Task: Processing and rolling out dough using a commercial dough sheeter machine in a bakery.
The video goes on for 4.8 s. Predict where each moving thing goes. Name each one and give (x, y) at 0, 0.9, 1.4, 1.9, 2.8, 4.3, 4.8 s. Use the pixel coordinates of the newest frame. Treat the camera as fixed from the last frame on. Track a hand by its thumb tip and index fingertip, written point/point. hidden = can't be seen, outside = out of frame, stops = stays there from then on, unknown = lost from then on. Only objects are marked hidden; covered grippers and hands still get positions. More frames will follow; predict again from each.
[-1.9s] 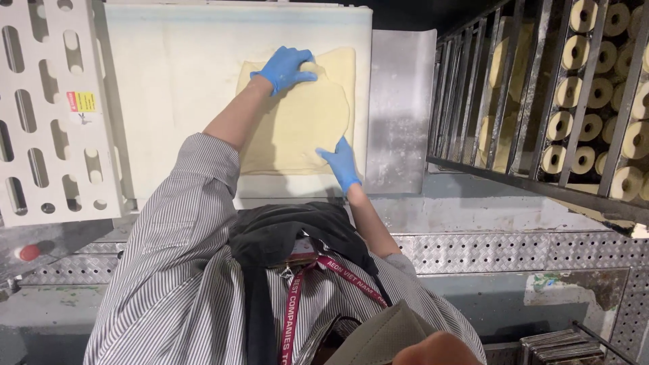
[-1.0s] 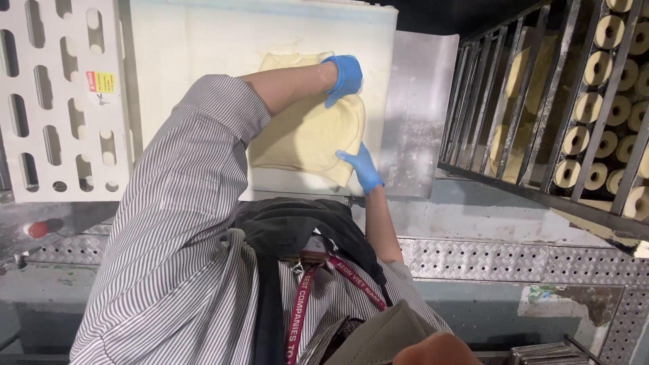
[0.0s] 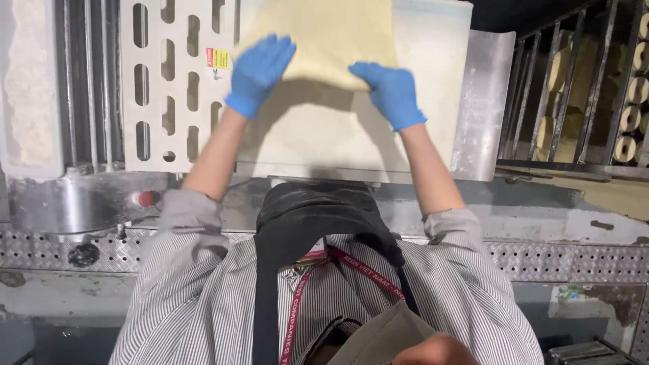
pale yellow dough slab: (319, 41) (315, 81) (323, 80) stops
lever with large black ball knob: (83, 254) (83, 254) (83, 254) (83, 254) (16, 216) (58, 198) (26, 214)
metal control bar with small black knobs: hidden hidden hidden hidden (125, 227) (159, 213) (138, 221)
left hand: (278, 59)/(292, 43) (292, 33)/(284, 29) unknown
right hand: (372, 79)/(353, 68) (308, 56)/(309, 29) (282, 100)/(263, 63) (253, 86)/(244, 61) (231, 158)/(236, 153) (252, 164)/(261, 155) (186, 229)/(195, 221)

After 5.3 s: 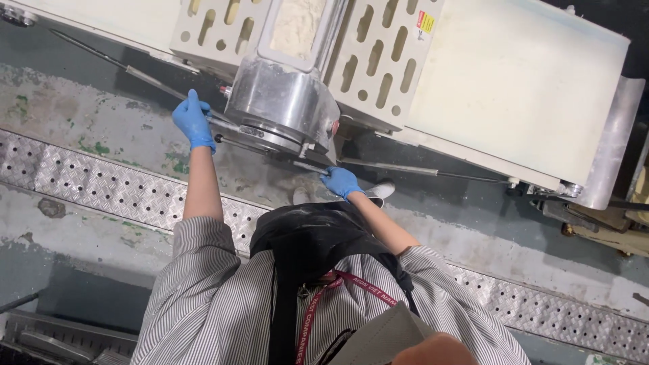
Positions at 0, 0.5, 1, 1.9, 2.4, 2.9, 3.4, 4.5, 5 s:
left hand: (191, 89)/(205, 104) (171, 82)/(188, 98) (169, 83)/(189, 96) (183, 83)/(206, 101) (191, 86)/(197, 93) (187, 92)/(194, 97) (182, 89)/(189, 90) (254, 107)/(244, 95) (261, 110)/(250, 96)
right hand: (320, 176)/(326, 172) (313, 189)/(321, 160) (313, 189)/(319, 161) (320, 177)/(327, 174) (322, 174)/(325, 171) (326, 178)/(323, 169) (326, 179)/(323, 171) (325, 191)/(321, 159) (324, 190)/(321, 159)

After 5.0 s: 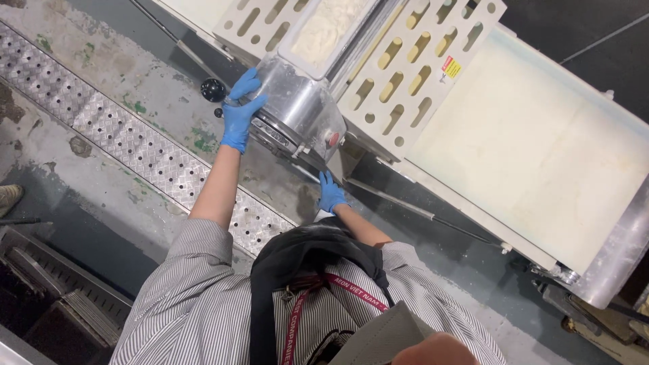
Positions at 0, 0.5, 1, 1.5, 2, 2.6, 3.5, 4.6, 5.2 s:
left hand: (266, 102)/(259, 86) (265, 100)/(258, 84) (265, 100)/(259, 86) (263, 98)/(260, 90) (272, 105)/(261, 97) stops
right hand: (317, 201)/(323, 170) (317, 201)/(324, 170) (319, 189)/(322, 181) (316, 195)/(318, 178) (316, 194)/(318, 176) (318, 189)/(318, 174) (319, 200)/(322, 176) (318, 201)/(324, 185) (319, 201)/(324, 185)

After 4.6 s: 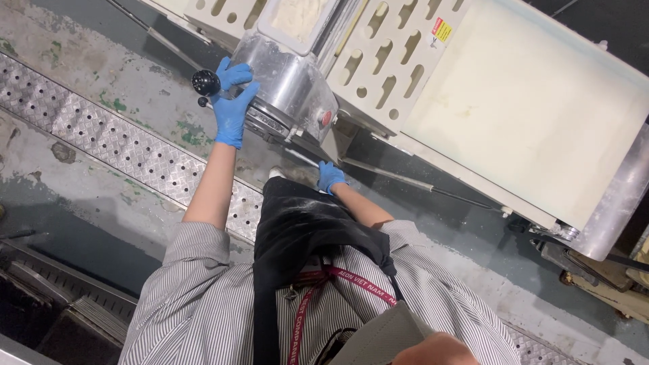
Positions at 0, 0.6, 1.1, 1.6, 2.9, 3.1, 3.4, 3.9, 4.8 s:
lever with large black ball knob: (206, 83) (207, 82) (207, 82) (222, 88) (222, 85) (223, 84) (223, 85) (231, 91) (231, 92)
left hand: (258, 86)/(248, 79) (262, 88)/(249, 79) (257, 86)/(244, 69) (258, 83)/(227, 57) (272, 94)/(252, 72) (272, 93)/(251, 71) (269, 91)/(254, 75) (268, 94)/(247, 72) (282, 100)/(269, 86)
right hand: (318, 183)/(322, 166) (318, 182)/(322, 165) (315, 175)/(322, 169) (315, 170)/(320, 166) (316, 169)/(320, 163) (316, 169)/(320, 163) (315, 170)/(320, 163) (320, 174)/(319, 148) (312, 182)/(317, 149)

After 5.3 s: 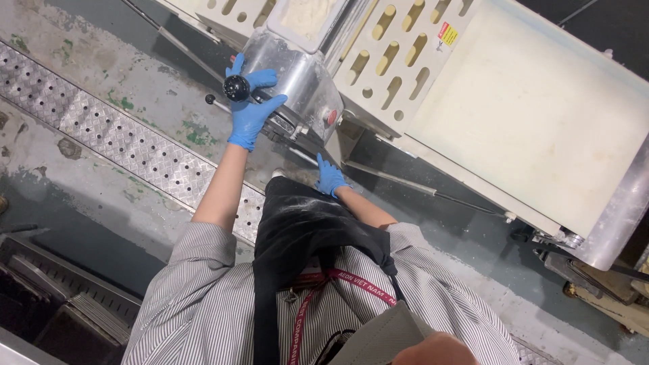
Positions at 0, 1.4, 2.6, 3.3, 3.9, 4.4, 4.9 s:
lever with large black ball knob: (236, 88) (255, 98) (256, 97) (255, 97) (254, 98) (264, 104) (264, 104)
left hand: (286, 98)/(274, 82) (296, 104)/(254, 62) (297, 104)/(250, 61) (297, 105)/(251, 61) (295, 105)/(249, 61) (296, 105)/(287, 88) (298, 105)/(294, 100)

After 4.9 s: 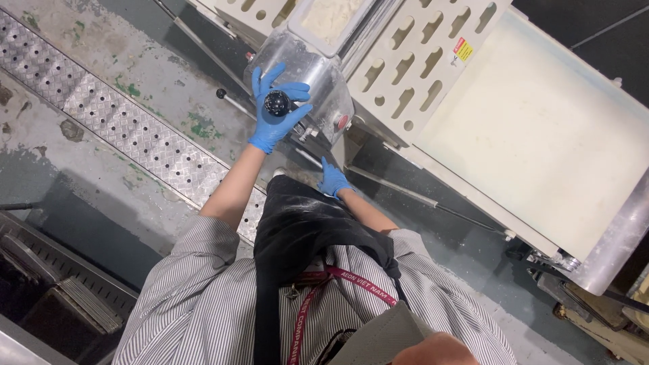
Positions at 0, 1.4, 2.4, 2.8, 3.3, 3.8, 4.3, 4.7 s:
lever with large black ball knob: (277, 103) (277, 104) (287, 111) stops
right hand: (317, 184)/(325, 155) (317, 183)/(324, 156) (318, 171)/(325, 165) stops

